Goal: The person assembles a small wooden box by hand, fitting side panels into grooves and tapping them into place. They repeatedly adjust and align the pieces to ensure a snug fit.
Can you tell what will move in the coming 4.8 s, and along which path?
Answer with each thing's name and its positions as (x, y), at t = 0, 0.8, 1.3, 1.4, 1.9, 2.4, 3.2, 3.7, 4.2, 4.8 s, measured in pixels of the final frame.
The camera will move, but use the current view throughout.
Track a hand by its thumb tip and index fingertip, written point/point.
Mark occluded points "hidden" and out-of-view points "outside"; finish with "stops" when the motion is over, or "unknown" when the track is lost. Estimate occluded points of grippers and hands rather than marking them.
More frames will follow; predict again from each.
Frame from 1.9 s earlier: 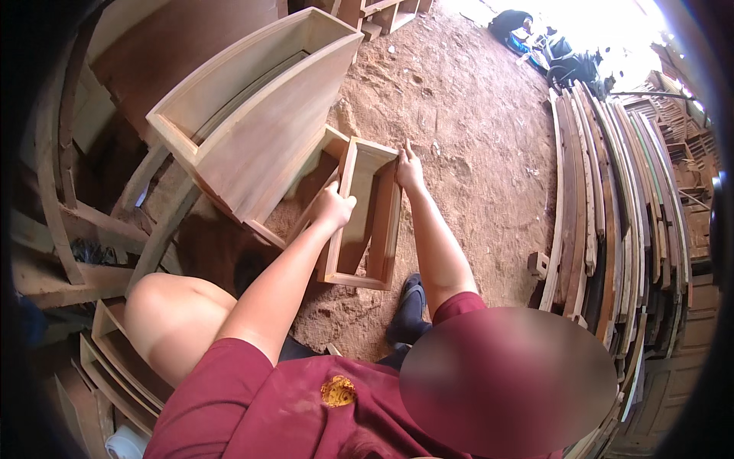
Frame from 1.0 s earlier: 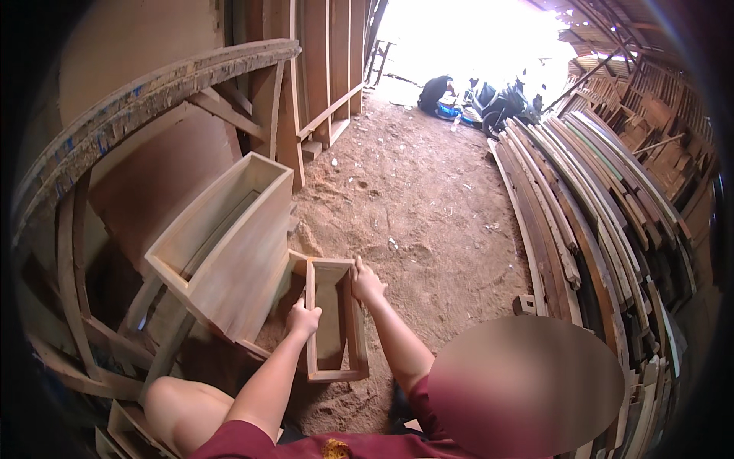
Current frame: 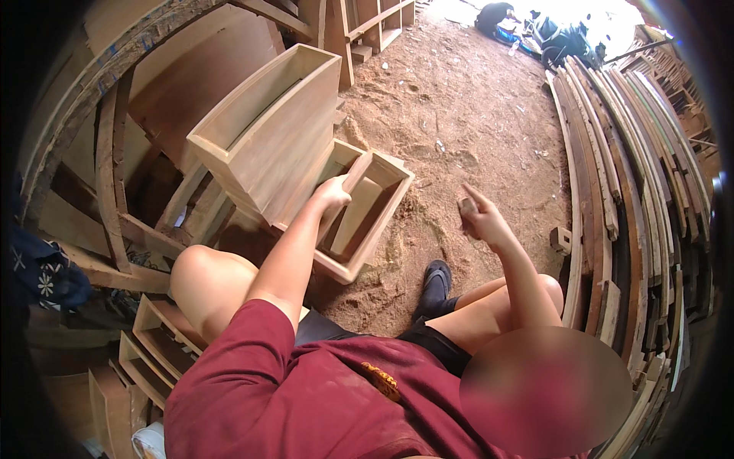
small open wooden box frame: (360, 216) (341, 233) stops
small brown sanding block: (467, 211) (429, 224) (412, 216) (411, 215) (412, 216) (412, 206) (411, 205) (428, 216) (432, 238) (434, 236)
left hand: (349, 199)/(354, 178) (350, 210)/(353, 205) stops
right hand: (461, 208)/(462, 188) (418, 204)/(419, 209) (401, 209)/(396, 201) (399, 207)/(395, 199) (401, 208)/(396, 203) (399, 204)/(400, 208) (398, 206)/(400, 212) (413, 212)/(413, 212) (417, 239)/(418, 240) (420, 235)/(422, 237)

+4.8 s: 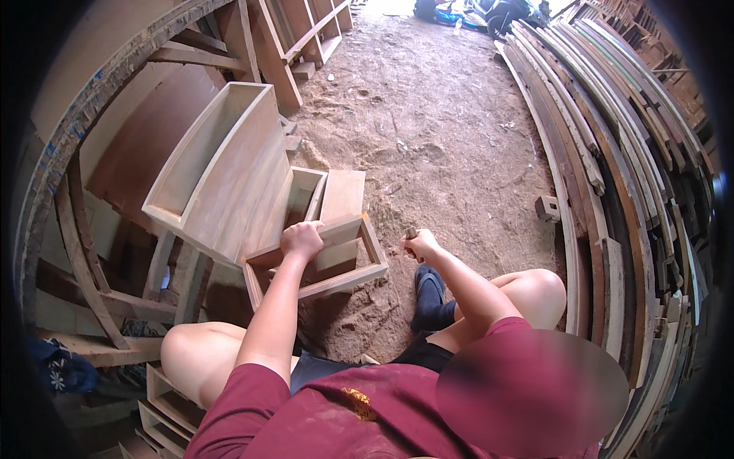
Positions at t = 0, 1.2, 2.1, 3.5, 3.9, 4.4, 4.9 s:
small brown sanding block: (414, 241) (425, 225) (421, 219) (394, 251) (394, 246) (387, 242) (387, 246)
left hand: (316, 234)/(322, 226) (324, 233)/(328, 225) (330, 232)/(330, 226) stops
right hand: (400, 244)/(402, 245) (406, 219)/(415, 227) (414, 200)/(407, 214) (394, 235)/(394, 241) (389, 233)/(395, 232) (379, 221)/(386, 219) (382, 226)/(387, 222)

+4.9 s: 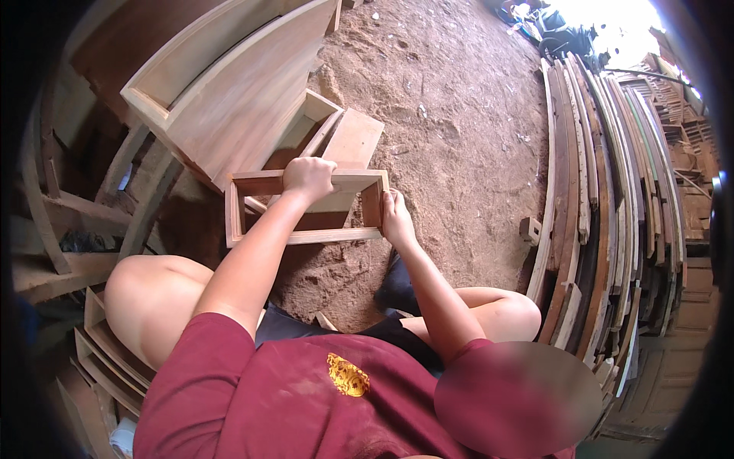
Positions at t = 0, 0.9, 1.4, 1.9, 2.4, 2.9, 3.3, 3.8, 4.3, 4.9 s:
small brown sanding block: (384, 210) (389, 206) (391, 219) (388, 213) (387, 206) (381, 199) (382, 202) (381, 187) (379, 170) (384, 191)
right hand: (388, 188)/(391, 185) (390, 183)/(390, 183) (391, 200)/(400, 192) (392, 192)/(392, 189) (390, 185)/(395, 182) (389, 177)/(390, 177) (386, 181)/(387, 186) (385, 168)/(385, 173) (385, 158)/(386, 162) (383, 177)/(384, 176)

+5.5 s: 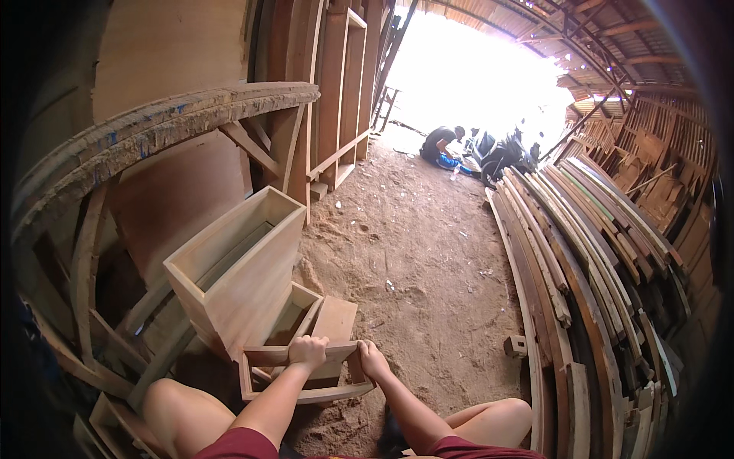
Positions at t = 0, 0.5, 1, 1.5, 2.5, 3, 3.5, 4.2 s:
small brown sanding block: (362, 356) (369, 352) (363, 337) (360, 339) (362, 353) (362, 353) (367, 340) (354, 336)
right hand: (361, 338)/(362, 341) (364, 338)/(367, 337) (360, 330)/(358, 323) (360, 330)/(360, 326) (360, 340)/(366, 334) (360, 336)/(362, 330) (361, 322)/(348, 326) (353, 327)/(342, 336)

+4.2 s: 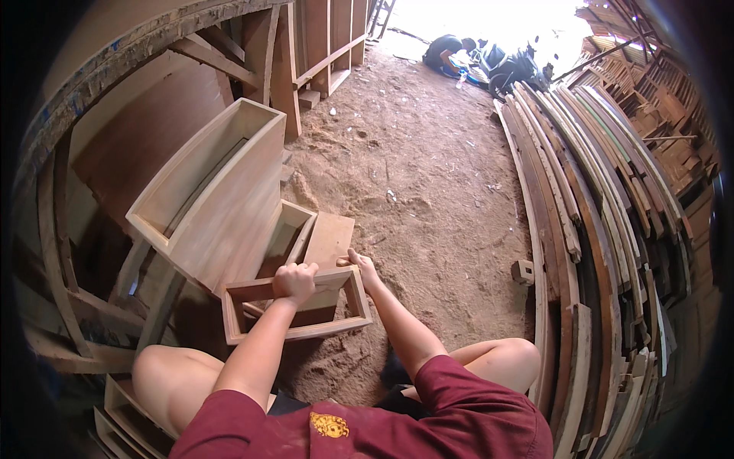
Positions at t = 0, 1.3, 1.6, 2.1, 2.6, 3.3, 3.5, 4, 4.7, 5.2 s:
small open wooden box frame: (297, 304) (306, 299) stops
small brown sanding block: (352, 258) hidden (382, 291) (378, 280) (381, 276) (381, 275) (381, 275) (368, 279) (371, 283) (378, 282)
left hand: (311, 273)/(311, 275) (323, 269)/(324, 271) (326, 269)/(327, 271) (325, 269)/(326, 271) (327, 269)/(328, 272) (322, 269)/(323, 271) (328, 269)/(329, 270) (320, 268)/(322, 269) (327, 271)/(327, 273) (327, 268)/(327, 270)
right hand: (351, 248)/(340, 258) (376, 260)/(355, 272) (385, 269)/(362, 276) (376, 257)/(358, 273) (381, 252)/(358, 279) (374, 257)/(353, 274) (383, 262)/(362, 277) (369, 258)/(357, 269) (372, 268)/(362, 275) (381, 287)/(379, 276)

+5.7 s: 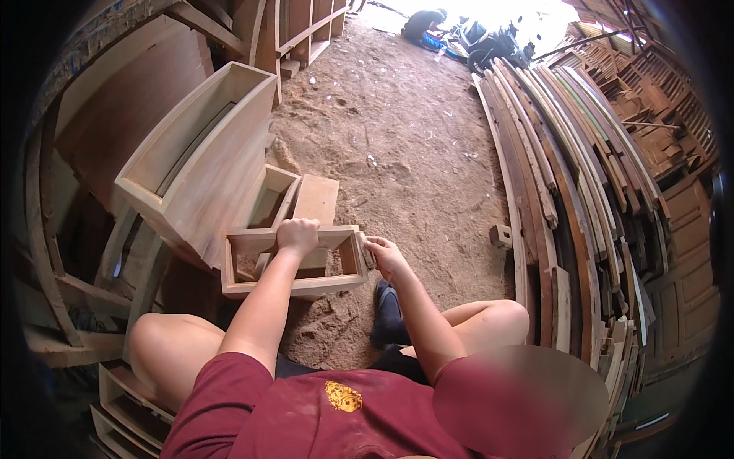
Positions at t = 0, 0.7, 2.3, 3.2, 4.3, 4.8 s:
small brown sanding block: (367, 250) (395, 235) (426, 257) (423, 233) (364, 255) (370, 254)
right hand: (368, 240)/(364, 239) (388, 235)/(388, 241) (412, 255)/(411, 249) (404, 216)/(409, 226) (360, 234)/(364, 237) (375, 234)/(371, 239)

